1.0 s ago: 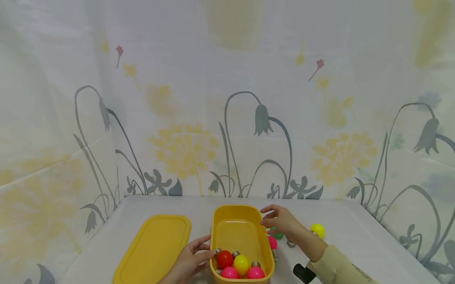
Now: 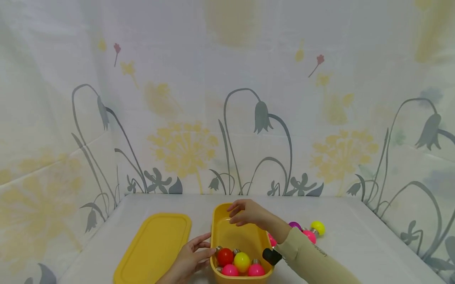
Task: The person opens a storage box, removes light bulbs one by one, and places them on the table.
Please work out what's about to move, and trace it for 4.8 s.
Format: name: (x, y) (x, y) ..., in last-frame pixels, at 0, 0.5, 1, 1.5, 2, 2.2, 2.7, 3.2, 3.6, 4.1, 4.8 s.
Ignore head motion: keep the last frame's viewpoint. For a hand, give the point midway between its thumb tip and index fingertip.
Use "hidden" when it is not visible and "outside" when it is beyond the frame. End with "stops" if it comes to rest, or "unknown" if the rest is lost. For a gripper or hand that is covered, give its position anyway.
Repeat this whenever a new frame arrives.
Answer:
red light bulb: (225, 256) (225, 256) (225, 256) (224, 257) (224, 255) (224, 252) (228, 241) (236, 238) (245, 237) (261, 236) (278, 238)
right hand: (230, 216) (223, 234) (226, 250) (226, 252) (225, 253) (225, 249) (229, 239) (236, 236) (246, 234) (261, 233) (279, 235)

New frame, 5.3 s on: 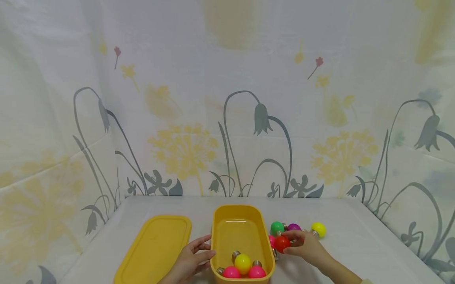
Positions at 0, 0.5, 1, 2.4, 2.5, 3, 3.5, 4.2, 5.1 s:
right hand: (283, 241) (284, 245) (285, 245) (272, 225) (269, 223) (253, 218) (236, 219) (233, 253) (239, 257)

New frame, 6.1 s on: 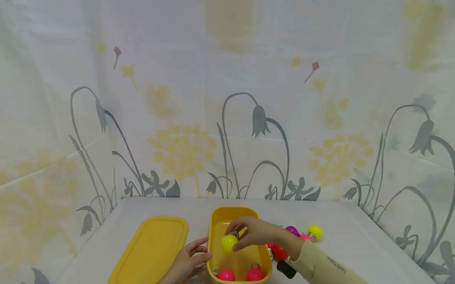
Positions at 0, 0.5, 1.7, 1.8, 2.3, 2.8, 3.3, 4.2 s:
yellow light bulb: (230, 243) (237, 233) (277, 232) (282, 233) (292, 243) (297, 251) stops
right hand: (232, 241) (239, 231) (279, 229) (282, 231) (293, 241) (296, 247) (298, 250) (296, 236)

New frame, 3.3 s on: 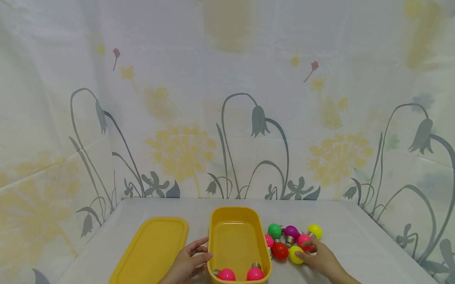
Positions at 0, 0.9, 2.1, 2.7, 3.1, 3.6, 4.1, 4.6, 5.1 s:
right hand: (298, 249) (296, 235) (267, 219) (252, 215) (238, 215) (226, 221) (222, 250) (228, 270) (228, 274)

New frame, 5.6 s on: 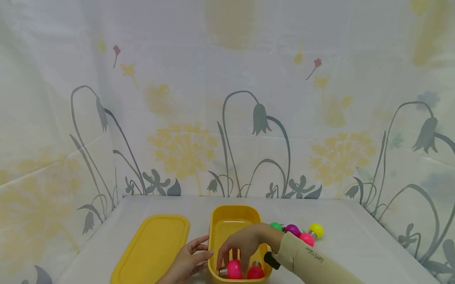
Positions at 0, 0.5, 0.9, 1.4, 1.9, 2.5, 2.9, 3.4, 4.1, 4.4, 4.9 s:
pink light bulb: (235, 270) (239, 262) (246, 257) (254, 249) (264, 247) (280, 249) (294, 251) (308, 251) (321, 252) stops
right hand: (232, 268) (236, 260) (243, 254) (251, 246) (261, 243) (277, 244) (291, 246) (305, 247) (319, 245) stops

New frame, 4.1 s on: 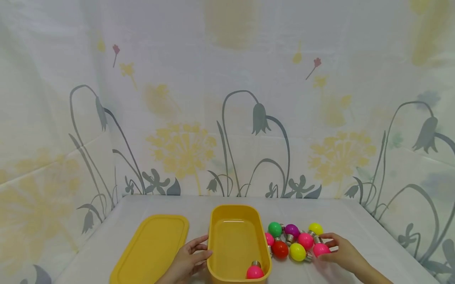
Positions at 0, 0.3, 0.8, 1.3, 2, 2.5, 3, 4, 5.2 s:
right hand: (319, 245) (318, 247) (319, 245) (321, 234) (304, 230) (292, 229) (282, 228) (255, 241) (255, 270)

